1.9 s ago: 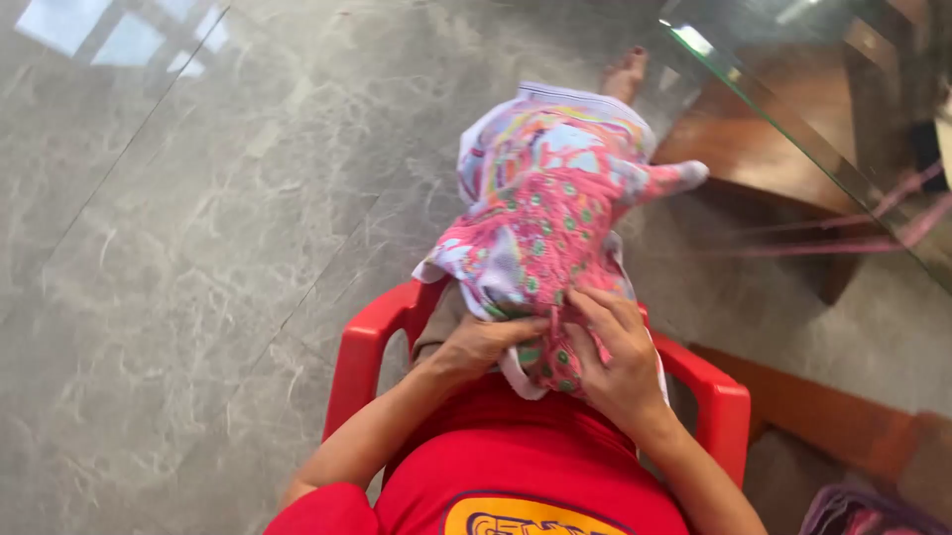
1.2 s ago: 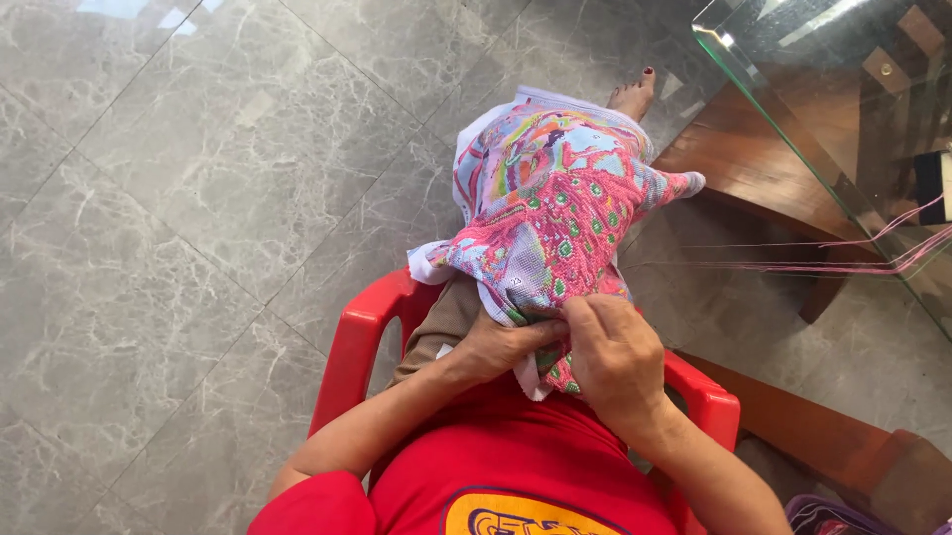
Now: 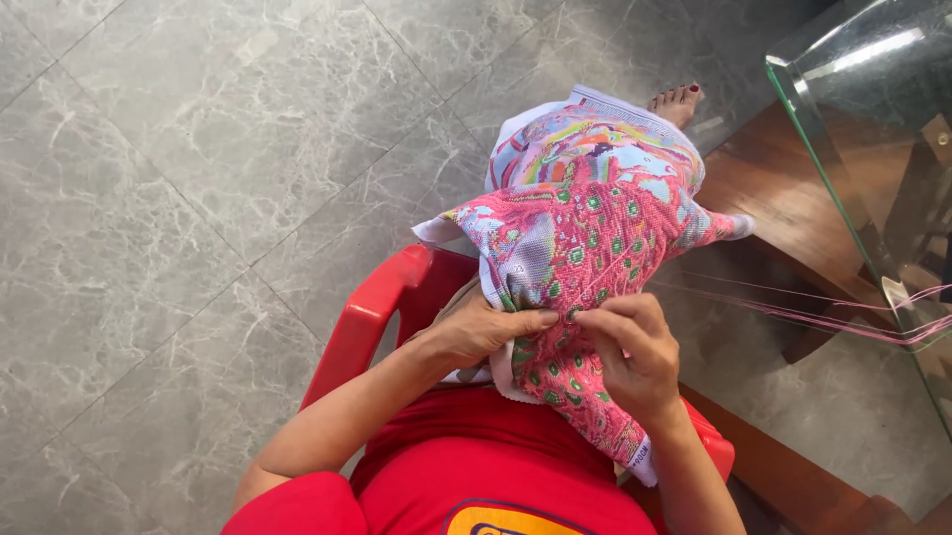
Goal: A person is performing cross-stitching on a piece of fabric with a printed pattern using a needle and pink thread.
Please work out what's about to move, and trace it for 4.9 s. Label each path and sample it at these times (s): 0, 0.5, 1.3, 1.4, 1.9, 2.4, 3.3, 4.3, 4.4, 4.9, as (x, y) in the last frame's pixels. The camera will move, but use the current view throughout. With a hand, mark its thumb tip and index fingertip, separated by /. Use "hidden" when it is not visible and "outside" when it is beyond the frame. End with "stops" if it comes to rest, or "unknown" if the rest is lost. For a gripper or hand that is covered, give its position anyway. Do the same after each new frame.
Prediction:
right hand: (589, 319)/(578, 314) (593, 341)/(581, 332) (592, 332)/(583, 324) (593, 332)/(582, 322) (595, 333)/(582, 325) (592, 331)/(581, 324) (599, 328)/(585, 324) (584, 322)/(579, 320) stops

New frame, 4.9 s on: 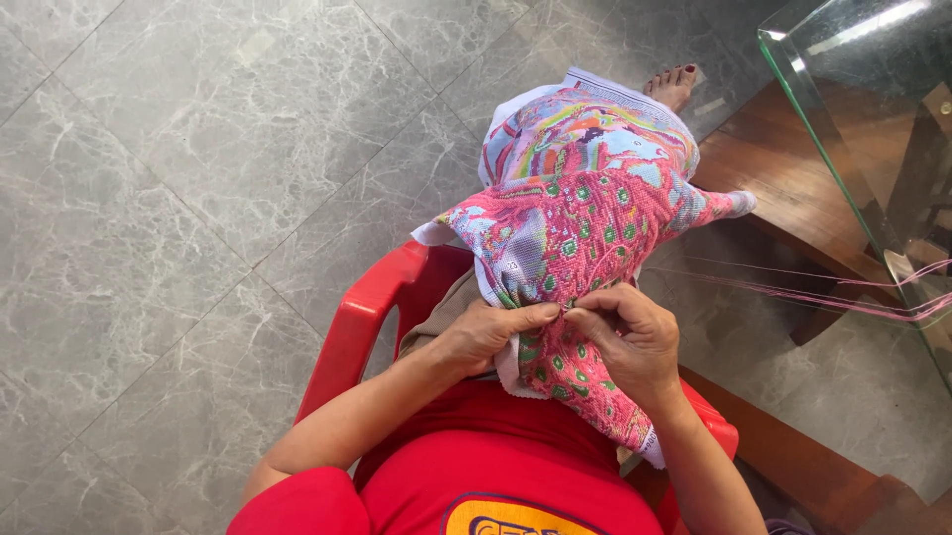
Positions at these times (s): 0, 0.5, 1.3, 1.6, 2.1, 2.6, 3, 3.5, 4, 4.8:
needle with pink thread: (567, 309) (568, 310) (593, 204) (620, 132) (613, 289) (628, 338) (718, 348) (707, 348) (644, 320) (577, 307)
left hand: (551, 314)/(548, 301) (557, 314)/(552, 295) (547, 332)/(549, 304) (537, 322)/(549, 289) (552, 311)/(547, 295) (549, 312)/(557, 283) (549, 321)/(557, 283) (552, 326)/(558, 287) (559, 322)/(561, 299) (564, 312)/(562, 295)
right hand: (570, 310)/(575, 306) (578, 313)/(571, 309) (655, 128)/(643, 140) (686, 76)/(680, 77) (636, 301)/(622, 296) (657, 375)/(648, 367) (822, 426)/(836, 423) (790, 392)/(800, 378) (700, 318)/(698, 310) (592, 317)/(580, 310)

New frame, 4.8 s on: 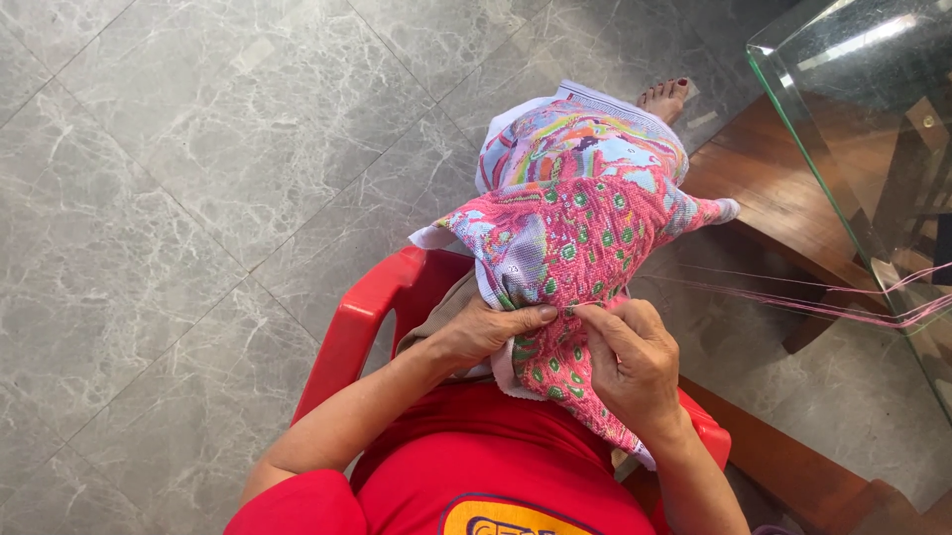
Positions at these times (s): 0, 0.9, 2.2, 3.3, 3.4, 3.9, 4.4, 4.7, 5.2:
needle with pink thread: (574, 308) (567, 302) (563, 359) (565, 318) (566, 319) (572, 308) (571, 306) (568, 304) (562, 304)
left hand: (562, 313)/(560, 296) (557, 309)/(552, 295) (554, 330)/(560, 314) (559, 338)/(560, 299) (559, 331)/(559, 303) (560, 322)/(561, 293) stops
right hand: (590, 317)/(578, 311) (591, 299)/(568, 303) (559, 418)/(559, 429) (573, 320)/(567, 313) (573, 325)/(567, 321) (588, 308)/(578, 302) (584, 308)/(574, 305) (583, 306)/(573, 306) (588, 300)/(583, 309)

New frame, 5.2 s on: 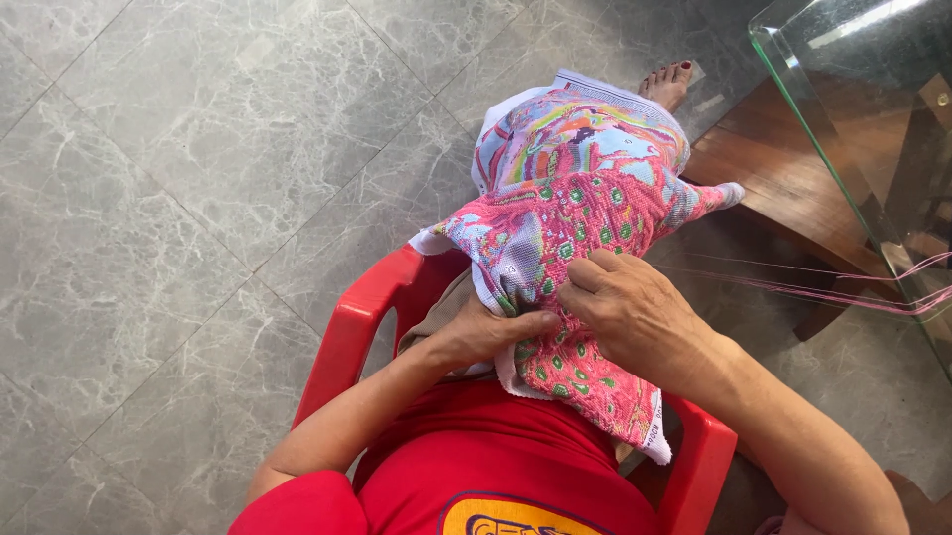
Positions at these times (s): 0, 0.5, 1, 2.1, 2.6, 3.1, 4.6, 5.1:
needle with pink thread: (562, 303) (561, 301) (562, 302) (560, 294) (563, 302) (566, 299) (687, 320) (579, 295)
left hand: (556, 317)/(558, 291) (554, 315)/(562, 292) (554, 319)/(561, 292) (554, 310)/(563, 282) (555, 308)/(566, 280) (553, 324)/(560, 305) (551, 320)/(550, 317) (547, 323)/(548, 306)
right hand: (589, 299)/(584, 308) (580, 300)/(580, 307) (571, 300)/(569, 301) (565, 295)/(574, 300) (567, 298)/(567, 298) (582, 313)/(567, 298) (752, 322)/(748, 333) (580, 300)/(588, 288)

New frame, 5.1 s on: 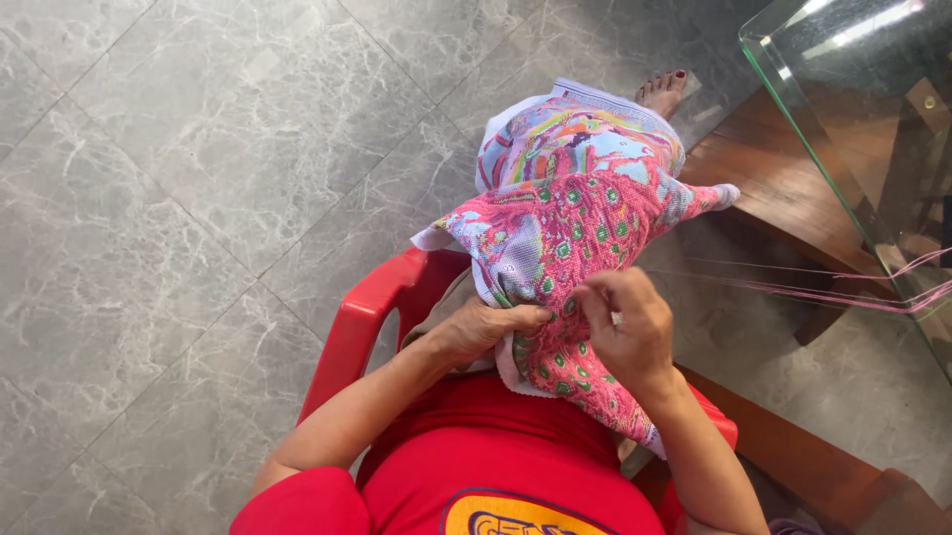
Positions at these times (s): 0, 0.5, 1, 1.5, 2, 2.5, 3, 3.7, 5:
needle with pink thread: (580, 290) (577, 303) (576, 302) (572, 302) (571, 303) (588, 300) (591, 300) (574, 306) (614, 288)
left hand: (550, 319)/(550, 303) (560, 312)/(559, 294) (558, 318)/(558, 298) (564, 310)/(565, 291) (566, 308)/(564, 292) (559, 326)/(560, 304) (576, 326)/(575, 294) (561, 338)/(564, 316) (554, 336)/(553, 305)
right hand: (582, 295)/(590, 283) (592, 314)/(581, 308) (593, 312)/(579, 307) (598, 313)/(577, 306) (586, 302)/(573, 303) (596, 299)/(599, 288) (595, 311)/(595, 293) (582, 324)/(566, 313) (618, 302)/(607, 304)

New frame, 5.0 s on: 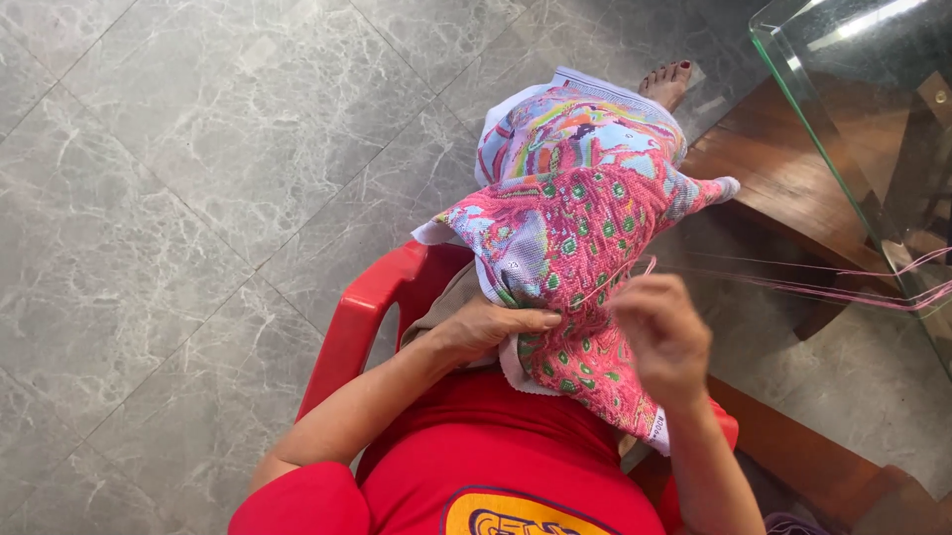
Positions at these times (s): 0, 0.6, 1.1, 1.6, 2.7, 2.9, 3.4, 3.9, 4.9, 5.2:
needle with pink thread: (617, 282) (580, 301) (582, 302) (576, 301) (586, 305) (587, 305) (578, 306) stops
left hand: (555, 330)/(555, 299) (569, 316)/(569, 291) (569, 315)/(571, 290) (571, 313)/(571, 291) (572, 318)/(576, 291) (571, 325)/(576, 297) (555, 343)/(560, 314) (561, 332)/(570, 308) (577, 315)/(579, 290) (576, 317)/(581, 290)
right hand: (621, 297)/(610, 299) (589, 316)/(581, 309) (591, 316)/(580, 310) (589, 307)/(575, 307) (591, 307)/(598, 296) (595, 307)/(600, 301) (573, 334)/(563, 321) unknown

